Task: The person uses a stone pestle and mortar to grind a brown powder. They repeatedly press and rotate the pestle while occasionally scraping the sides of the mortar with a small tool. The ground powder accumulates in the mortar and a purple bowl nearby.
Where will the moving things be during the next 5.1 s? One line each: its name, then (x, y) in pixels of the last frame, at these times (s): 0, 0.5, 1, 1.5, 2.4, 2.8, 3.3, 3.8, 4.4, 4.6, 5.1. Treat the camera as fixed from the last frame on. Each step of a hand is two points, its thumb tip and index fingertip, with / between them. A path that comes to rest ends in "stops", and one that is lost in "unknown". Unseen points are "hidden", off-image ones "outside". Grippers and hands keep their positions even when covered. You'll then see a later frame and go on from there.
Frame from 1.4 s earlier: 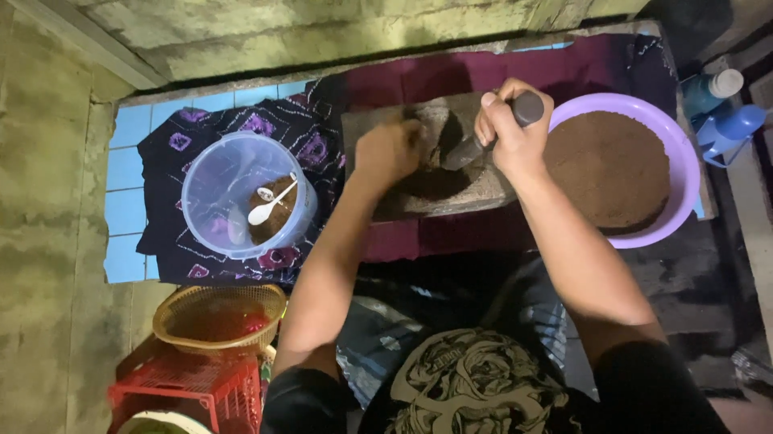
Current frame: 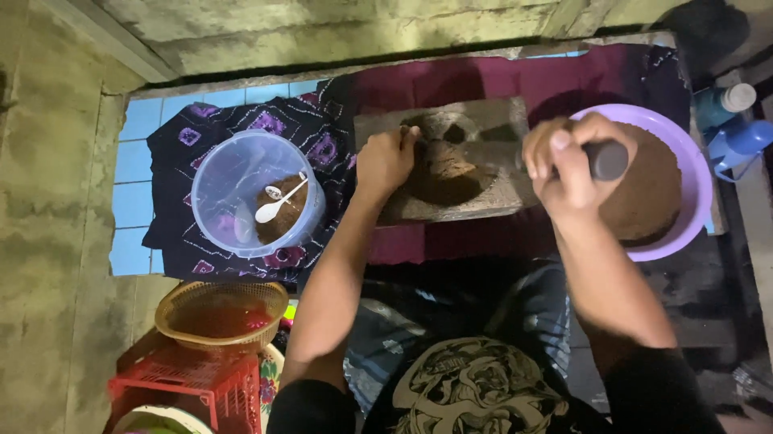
dark stone pestle: (537, 157) (488, 167) (501, 159) (483, 162) (486, 152) (514, 149) (514, 170) (481, 167) (502, 149) (497, 159) (515, 162)
left hand: (415, 130)/(402, 154) (403, 152)/(400, 155) (399, 151)/(401, 155) (400, 148)/(397, 155) (396, 142)/(404, 134) (399, 142)/(400, 143) stops
right hand: (554, 135)/(565, 164) (485, 141)/(500, 162) (524, 124)/(535, 145) (479, 138)/(492, 152) (491, 128)/(504, 144) (528, 124)/(544, 126) (516, 150)/(533, 159) (488, 146)/(503, 159) (499, 134)/(513, 148) (510, 138)/(525, 155) (572, 125)/(572, 146)

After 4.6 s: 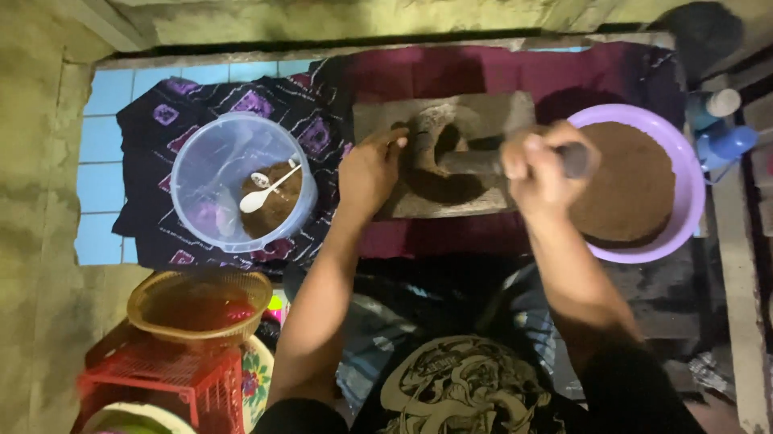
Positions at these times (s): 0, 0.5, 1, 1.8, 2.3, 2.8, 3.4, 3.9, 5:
dark stone pestle: (512, 162) (525, 163) (519, 159) (522, 152) (529, 156) (527, 155) stops
left hand: (403, 137)/(407, 138) (402, 143)/(405, 138) (407, 140)/(408, 138) (431, 140)/(435, 133) (425, 142)/(421, 143) (421, 140)/(421, 139) (442, 136)/(448, 129) (439, 137)/(452, 132) (455, 129)/(461, 125)
right hand: (528, 140)/(543, 159) (587, 128)/(585, 149) (556, 117)/(552, 159) (528, 109)/(538, 136) (526, 118)/(532, 152) (528, 116)/(534, 149) (526, 122)/(531, 155) (524, 122)/(531, 155) (521, 125)/(525, 157)

